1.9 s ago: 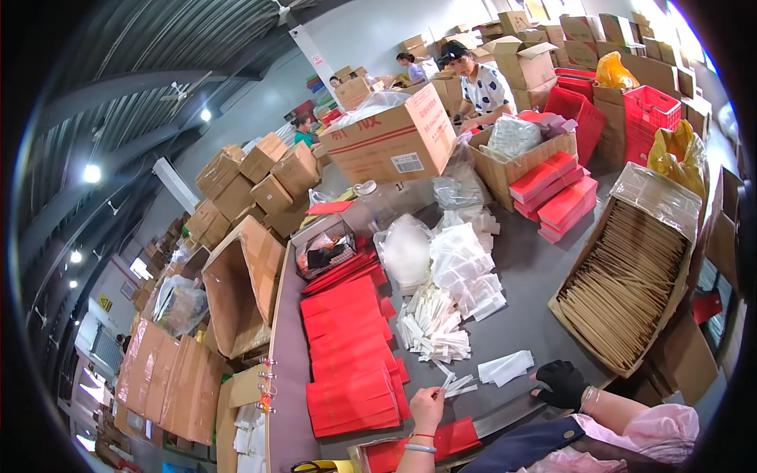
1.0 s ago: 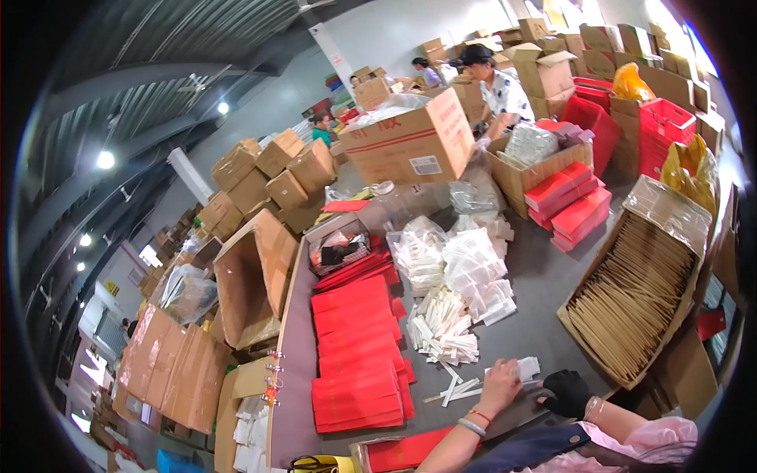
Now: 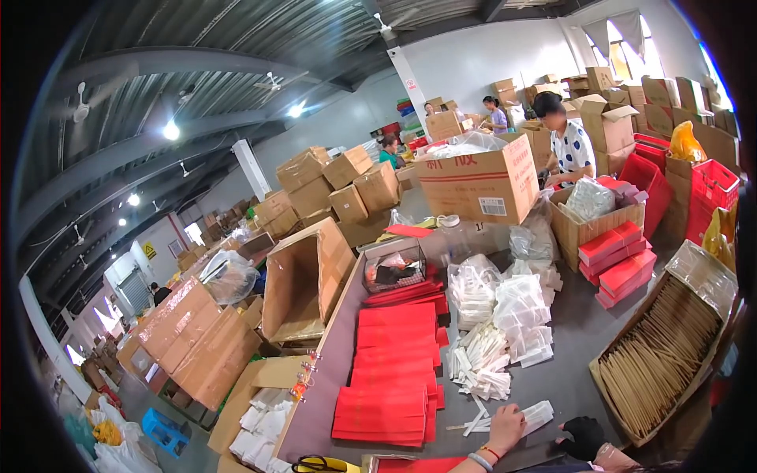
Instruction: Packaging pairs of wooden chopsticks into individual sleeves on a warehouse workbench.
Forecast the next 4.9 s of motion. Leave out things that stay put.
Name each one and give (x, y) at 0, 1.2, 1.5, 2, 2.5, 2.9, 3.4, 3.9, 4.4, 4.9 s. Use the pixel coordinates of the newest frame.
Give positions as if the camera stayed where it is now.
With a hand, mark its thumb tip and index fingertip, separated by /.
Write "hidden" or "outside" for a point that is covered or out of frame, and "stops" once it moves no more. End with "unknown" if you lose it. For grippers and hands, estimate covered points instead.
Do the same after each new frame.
left hand: (524, 422)/(521, 420) (523, 435)/(525, 425) (527, 429)/(530, 412) (522, 433)/(522, 421) (522, 427)/(518, 424) (522, 417)/(520, 415) (518, 426)/(516, 412) (517, 426)/(514, 413) (520, 427)/(516, 419) (514, 439)/(514, 419)
right hand: (556, 444)/(562, 431) (431, 429)/(403, 399) (491, 460)/(475, 446) (556, 463)/(557, 453) (557, 458)/(558, 450) (558, 456)/(558, 448) (565, 452)/(567, 439) (603, 420)/(608, 407) (647, 396)/(655, 385) (654, 392)/(661, 381)

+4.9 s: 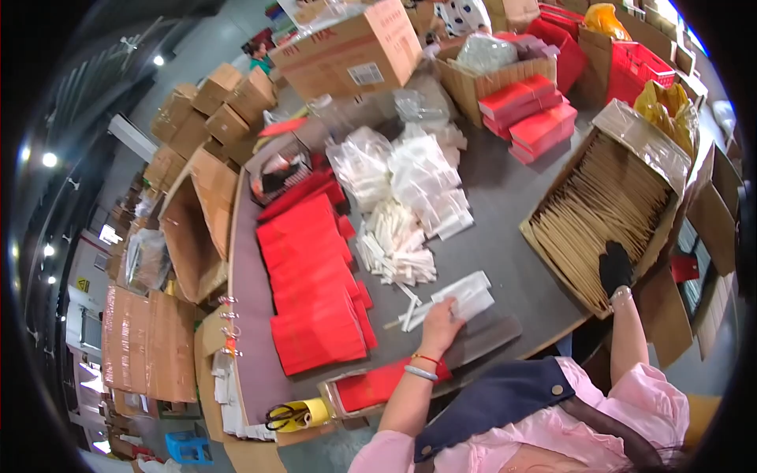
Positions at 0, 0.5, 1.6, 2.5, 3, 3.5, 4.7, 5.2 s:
flat metal guide blade: (483, 341) (483, 341) (483, 341) (513, 317) (498, 326) (485, 346) (487, 340) (487, 340)
red paper sleeve: (386, 382) (386, 382) (390, 383) (404, 379) (327, 368) stops
red paper sleeve: hidden hidden hidden hidden (403, 377) (392, 383) (384, 386) (390, 383)
pair of wooden chopsticks: hidden (573, 220) (486, 315) hidden hidden hidden hidden hidden
white napkin packet: (473, 304) (472, 305) (476, 345) hidden hidden hidden hidden hidden
white napkin packet: hidden hidden (461, 310) (461, 310) (461, 310) (461, 310) (465, 312) (475, 345)
left hand: (462, 322)/(454, 300) (460, 323)/(451, 306) (461, 357)/(452, 344) (463, 363)/(463, 338) (393, 344)/(385, 325) (450, 364)/(412, 347) (455, 325)/(446, 319) (459, 357)/(451, 339)
right hand: (604, 256)/(609, 245) (593, 258)/(594, 253) (530, 314)/(522, 304) (476, 362)/(471, 339) (505, 345)/(503, 315) (496, 363)/(490, 337) (606, 255)/(609, 250) (545, 304)/(540, 293)

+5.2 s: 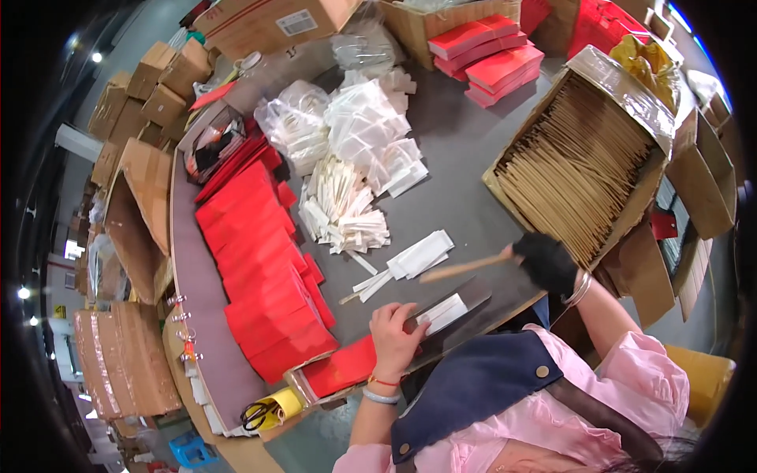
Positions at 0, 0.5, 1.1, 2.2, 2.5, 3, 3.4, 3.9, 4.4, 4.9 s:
flat metal guide blade: (465, 303) (465, 303) (445, 302) (449, 302) (453, 297) (470, 284) (466, 286) (476, 286) (466, 283) (470, 287)
red paper sleeve: (356, 362) (366, 357) (362, 354) (365, 353) (348, 353) (294, 349) (284, 323) (264, 260) (267, 280) (292, 329)
pile of red sleeves: (273, 307) (273, 307) (273, 307) (273, 307) (273, 307) (270, 307) (263, 283) (243, 230) (247, 243) (269, 281)
pair of wooden chopsticks: (466, 266) (448, 305) hidden hidden hidden hidden hidden hidden hidden hidden
left hand: (426, 328)/(415, 309) (439, 337)/(424, 306) (434, 326)/(435, 300) (435, 317)/(438, 303) (416, 321)/(419, 310) (330, 343)/(285, 309) (322, 309)/(275, 280) (294, 242)/(254, 217) (292, 279)/(268, 250) (416, 357)/(414, 328)
right hand: (517, 264)/(511, 252) (462, 300)/(466, 296) (459, 312)/(448, 287) (463, 312)/(453, 289) (473, 306)/(467, 284) (481, 301)/(480, 270) (473, 294)/(473, 269) (489, 305)/(488, 278) (480, 300)/(477, 273) (484, 300)/(480, 266)

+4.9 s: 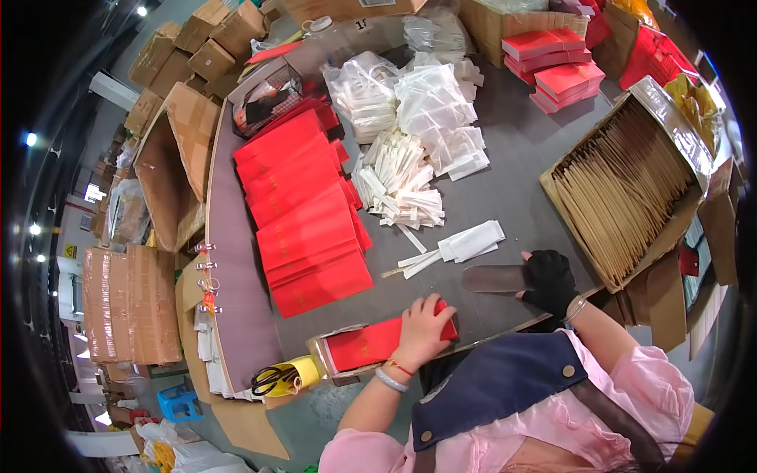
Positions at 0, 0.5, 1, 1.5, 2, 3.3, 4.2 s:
flat metal guide blade: (511, 279) (506, 286) (498, 300) (485, 296) (485, 296) (485, 296) (499, 283)
red paper sleeve: (388, 338) (384, 334) (384, 336) (389, 334) (389, 334) (385, 335) (394, 321)
left hand: (446, 340)/(452, 310) (454, 312)/(417, 291) (451, 317)/(412, 297) (422, 274)/(414, 263) (416, 271)/(414, 270) (453, 324)/(442, 295) (450, 315)/(457, 300)
right hand: (522, 295)/(525, 260) (520, 302)/(522, 270) (519, 313)/(513, 280) (473, 260)/(463, 237) (560, 239)/(563, 215) (536, 282)/(526, 274) (507, 305)/(503, 273)

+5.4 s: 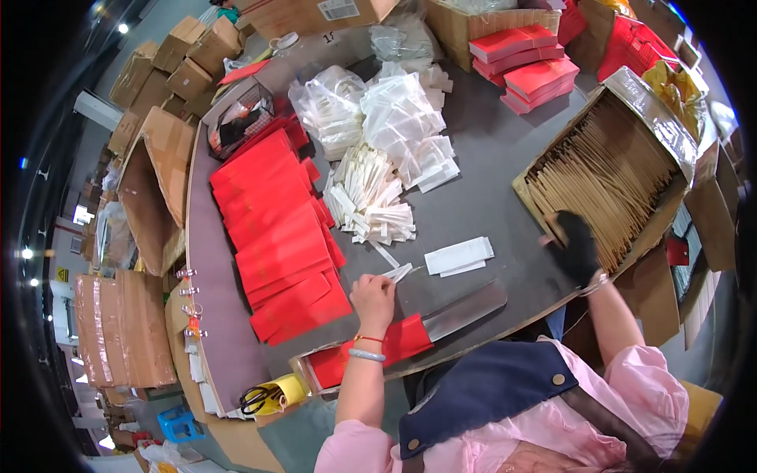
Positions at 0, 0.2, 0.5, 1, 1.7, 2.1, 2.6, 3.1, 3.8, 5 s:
flat metal guide blade: (464, 312) (464, 312) (464, 312) (464, 312) (464, 312) (478, 299) (483, 300) (452, 321) (475, 313) (475, 313)
red paper sleeve: (370, 351) (370, 351) (370, 351) (370, 351) (377, 350) (380, 345) (296, 308) stops
pair of wooden chopsticks: hidden hidden hidden (516, 241) (470, 303) hidden hidden hidden hidden hidden
white napkin packet: (458, 254) (458, 254) (461, 253) (461, 296) (473, 313) hidden hidden hidden hidden hidden
thin wrapped toothpick: (399, 273) (414, 271) hidden hidden hidden hidden hidden hidden hidden hidden
left hand: (390, 286)/(386, 282) (403, 282)/(401, 280) (436, 264)/(432, 256) (452, 310)/(444, 300) (446, 338)/(436, 306) (442, 335)/(450, 319) (431, 325)/(392, 306) (426, 321)/(392, 298) (449, 258)/(442, 250) (449, 267)/(443, 257)
right hand: (547, 244)/(552, 218) (617, 226)/(623, 213) (611, 222)/(614, 211) (566, 252)/(559, 239) (496, 293)/(495, 285) (482, 321)/(471, 293) (491, 316)/(492, 280) (453, 343)/(442, 308) (611, 223)/(612, 210) (526, 262)/(523, 262)

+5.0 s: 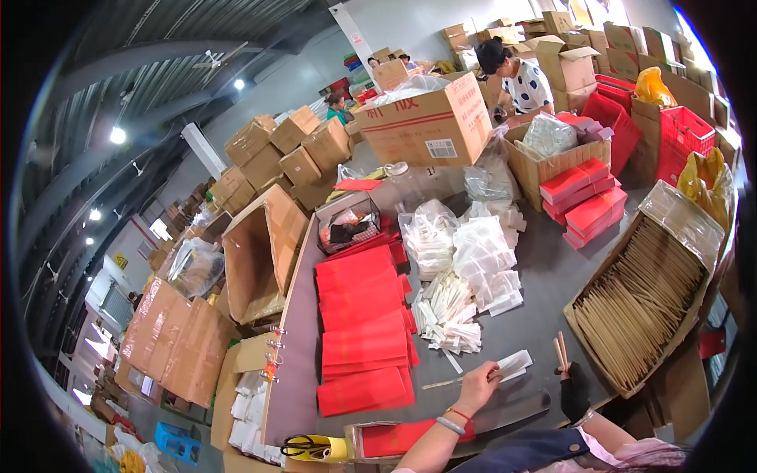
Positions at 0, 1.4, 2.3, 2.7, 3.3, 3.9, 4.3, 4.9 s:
flat metal guide blade: (511, 412) (511, 412) (511, 412) (511, 412) (516, 398) (522, 403) (489, 419) (514, 410)
red paper sleeve: (408, 438) (415, 434) (412, 431) (423, 433) (414, 423) (359, 367) stops
pair of wooden chopsticks: (562, 352) (521, 370) (511, 400) (504, 413) hidden hidden hidden hidden
white napkin packet: (511, 364) (506, 412) (493, 416) (504, 421) hidden hidden hidden hidden
left hand: (500, 376)/(496, 367) (495, 419)/(491, 415) (476, 433)/(468, 407) (488, 437)/(484, 408) (472, 423)/(478, 411) (475, 425)/(446, 404) (471, 393)/(452, 377) (483, 376)/(480, 372)
right hand: (564, 374)/(562, 374) (552, 382)/(551, 380) (549, 395)/(544, 389) (524, 412)/(522, 406) (530, 421)/(524, 396) (526, 421)/(528, 393) (491, 425)/(488, 396) (645, 336)/(650, 327)

